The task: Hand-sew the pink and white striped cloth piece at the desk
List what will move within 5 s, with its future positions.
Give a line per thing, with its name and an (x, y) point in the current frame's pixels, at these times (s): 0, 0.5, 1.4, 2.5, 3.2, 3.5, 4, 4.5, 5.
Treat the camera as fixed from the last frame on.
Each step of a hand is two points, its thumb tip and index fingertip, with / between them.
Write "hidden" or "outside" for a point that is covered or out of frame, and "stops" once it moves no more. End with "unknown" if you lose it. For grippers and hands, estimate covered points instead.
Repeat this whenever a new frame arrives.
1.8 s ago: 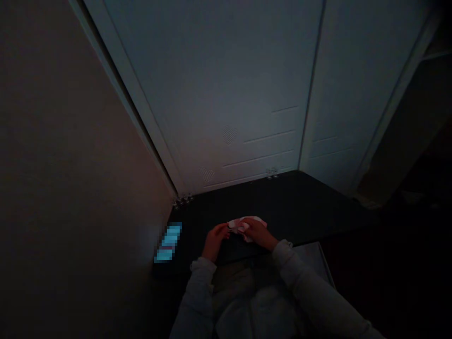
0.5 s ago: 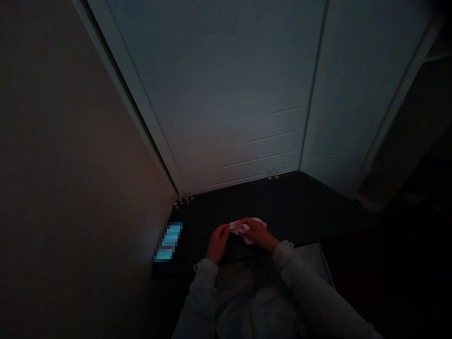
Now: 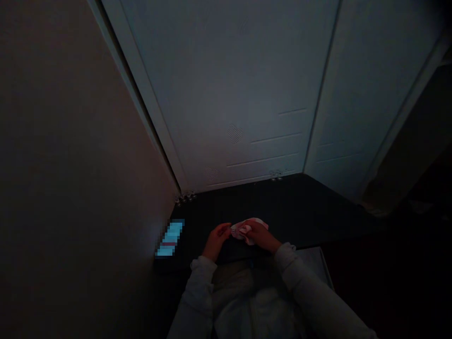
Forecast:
right hand: (243, 230)/(240, 231) (244, 229)/(242, 229) (243, 230)/(241, 228) (243, 230)/(240, 233) (243, 229)/(239, 232) (242, 231)/(239, 232) (243, 231)/(239, 230) (242, 232)/(239, 232) (245, 220)/(239, 225)

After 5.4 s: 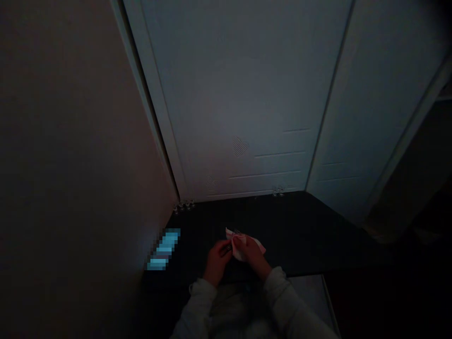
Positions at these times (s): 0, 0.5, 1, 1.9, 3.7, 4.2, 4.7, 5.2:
pink and white striped cloth: (244, 245) (244, 247) (242, 249) (244, 249) (288, 264) (327, 232) (276, 237) (244, 240)
left hand: (234, 252)/(233, 241) (224, 245)/(224, 239) (230, 250)/(229, 241) (224, 247)/(222, 240) (214, 243)/(214, 239) stops
right hand: (236, 238)/(233, 238) (236, 244)/(235, 239) (233, 254)/(228, 248) (233, 250)/(228, 249) (277, 242)/(277, 246) (360, 228)/(349, 218) unknown

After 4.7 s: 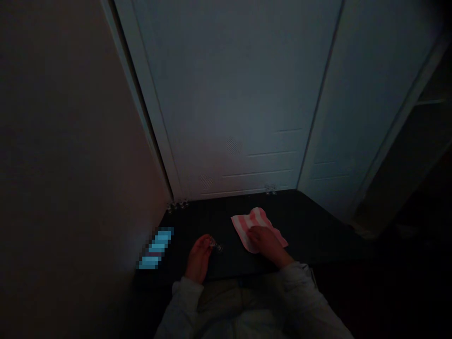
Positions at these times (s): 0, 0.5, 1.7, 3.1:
pink and white striped cloth: (267, 234) (236, 239) (237, 240) (247, 237)
small metal sewing tool: (217, 246) (216, 243) (215, 223) (216, 225)
left hand: (208, 242)/(208, 236) (207, 241)/(207, 236) (217, 226)/(214, 221) (217, 229)/(215, 224)

